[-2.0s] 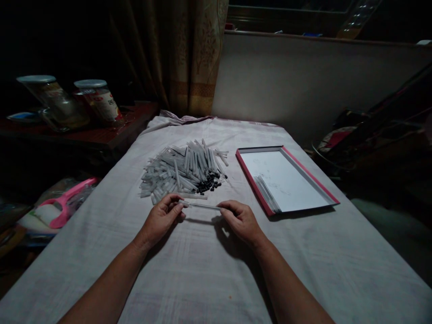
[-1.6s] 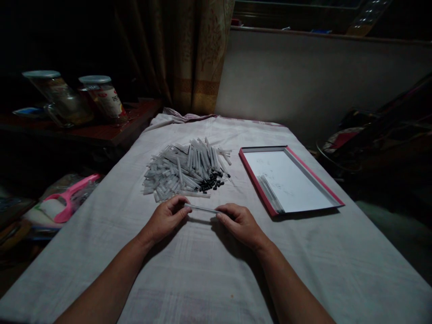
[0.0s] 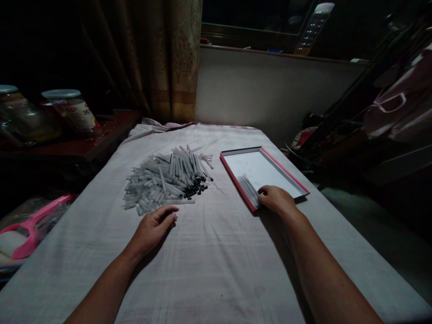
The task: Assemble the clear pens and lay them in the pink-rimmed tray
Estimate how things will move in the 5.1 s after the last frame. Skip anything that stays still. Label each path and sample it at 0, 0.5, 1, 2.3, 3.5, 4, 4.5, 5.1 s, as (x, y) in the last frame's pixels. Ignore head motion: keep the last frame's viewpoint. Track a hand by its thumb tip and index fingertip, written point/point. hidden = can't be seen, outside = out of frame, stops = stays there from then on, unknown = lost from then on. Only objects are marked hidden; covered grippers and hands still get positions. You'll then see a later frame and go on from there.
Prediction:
clear pen barrel: (180, 202) (180, 202) (180, 202) (175, 209) stops
thin ink refill: hidden hidden hidden hidden (218, 179) (207, 194) (204, 197) hidden
left hand: (178, 215)/(178, 212) (178, 214)/(178, 211) (165, 204)/(164, 214) (171, 216)/(175, 208) stops
right hand: (261, 196)/(258, 193) (260, 195)/(257, 195) (217, 193)/(216, 194) (198, 194)/(195, 194) (236, 176)/(237, 179) (227, 182)/(230, 182) (223, 185)/(226, 184) (192, 202)/(191, 201)

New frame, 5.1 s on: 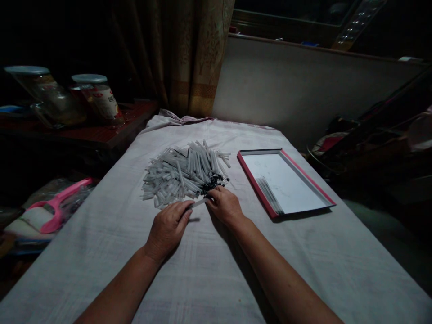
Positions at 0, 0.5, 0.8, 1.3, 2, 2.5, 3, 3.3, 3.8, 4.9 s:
clear pen barrel: (192, 206) (198, 210) (200, 211) (203, 213) (204, 214) (204, 214) (203, 214) (204, 214) (204, 214) (220, 199)
small black end plug: (207, 195) (221, 206) (218, 205) (214, 210) (216, 212) (216, 212) (216, 212) (216, 212) (215, 212) hidden
left hand: (190, 212)/(194, 204) (195, 216)/(199, 209) (196, 217)/(200, 210) (198, 218)/(202, 211) (198, 219)/(202, 212) (198, 219)/(203, 212) (198, 219)/(203, 213) (198, 219)/(202, 213) (198, 219)/(203, 213) (182, 207)/(184, 200)
right hand: (208, 199)/(206, 198) (219, 208)/(219, 202) (219, 205)/(218, 203) (218, 212)/(212, 209) (218, 213)/(216, 215) (219, 214)/(215, 214) (219, 214)/(215, 213) (219, 214)/(215, 214) (219, 214)/(214, 213) (233, 199)/(233, 200)

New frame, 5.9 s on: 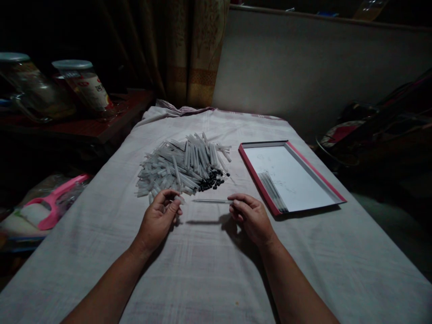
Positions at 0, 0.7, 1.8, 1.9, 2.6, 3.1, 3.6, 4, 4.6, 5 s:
clear pen barrel: (213, 202) (205, 204) (225, 185) (263, 172) (277, 186) (278, 189) stops
clear pen cap: (179, 200) (184, 204) (211, 178) (251, 160) hidden hidden hidden hidden hidden hidden
left hand: (181, 199)/(178, 195) (188, 203)/(185, 200) (191, 204)/(188, 193) (191, 204)/(188, 195) (194, 207)/(192, 203) (194, 207)/(192, 203) (194, 207)/(192, 203) (192, 205)/(190, 202) (181, 196)/(181, 194) (186, 201)/(186, 197)
right hand: (231, 201)/(227, 200) (225, 205)/(221, 202) (243, 196)/(237, 195) (271, 185)/(266, 183) (287, 195)/(281, 192) (280, 180)/(271, 173) (271, 178)/(258, 173) (239, 176)/(232, 172) (194, 190)/(198, 188) (202, 189)/(202, 190)

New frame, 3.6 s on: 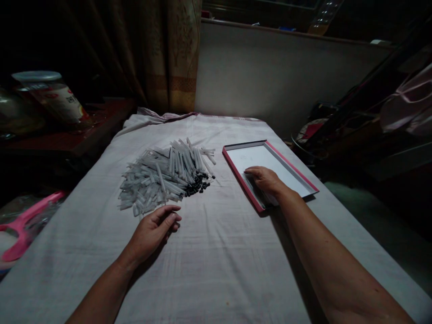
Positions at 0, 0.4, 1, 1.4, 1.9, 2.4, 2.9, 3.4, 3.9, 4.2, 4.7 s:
clear pen barrel: hidden hidden (171, 193) (175, 193) (184, 202) (175, 211) stops
thin ink refill: hidden hidden hidden hidden hidden hidden hidden (210, 182) (221, 179) (209, 195) (208, 195)
left hand: (179, 214)/(179, 210) (177, 213)/(177, 209) (165, 205)/(167, 202) (171, 209)/(172, 205) (172, 216)/(175, 204) (174, 216)/(177, 209) stops
right hand: (254, 177)/(242, 173) (224, 178)/(217, 174) (180, 196)/(185, 194) (188, 195)/(189, 196) (206, 197)/(208, 198) (212, 185)/(208, 183) (211, 182)/(210, 182) (211, 183)/(211, 183) (238, 175)/(239, 177) (234, 180)/(236, 182) (232, 182)/(234, 185)

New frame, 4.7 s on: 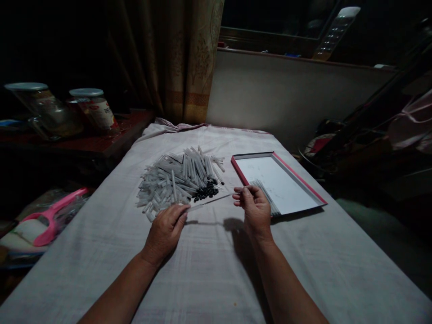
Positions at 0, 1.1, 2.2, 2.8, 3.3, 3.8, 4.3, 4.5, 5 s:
clear pen barrel: (192, 207) (185, 208) (189, 208) (197, 215) (197, 216) stops
small black end plug: hidden (210, 194) (218, 201) (210, 213) (209, 214) stops
left hand: (186, 214)/(189, 208) (183, 214)/(186, 208) (187, 215)/(189, 209) (192, 222)/(196, 215) (193, 222)/(196, 216) stops
right hand: (242, 186)/(243, 190) (212, 196)/(206, 194) (219, 203)/(215, 197) (208, 216)/(209, 213) (212, 218)/(207, 216) stops

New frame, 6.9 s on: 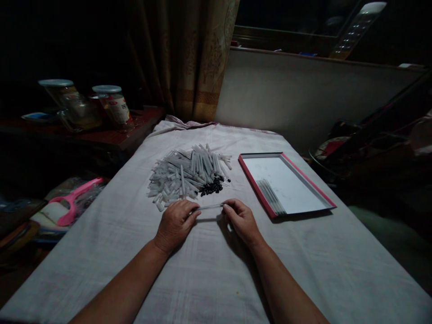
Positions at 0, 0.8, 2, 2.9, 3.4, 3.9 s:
clear pen barrel: (208, 207) (223, 204) (211, 209) (205, 212) (277, 186) (275, 191)
clear pen cap: hidden (186, 198) (193, 206) (193, 208) (270, 180) hidden
left hand: (199, 211)/(199, 209) (185, 203)/(188, 199) (194, 204)/(191, 202) (197, 206)/(194, 204) (193, 202)/(191, 195) (195, 205)/(192, 197)
right hand: (222, 205)/(222, 207) (238, 201)/(239, 203) (227, 212)/(221, 210) (214, 219)/(208, 222) (286, 190)/(282, 192) (278, 191)/(272, 180)

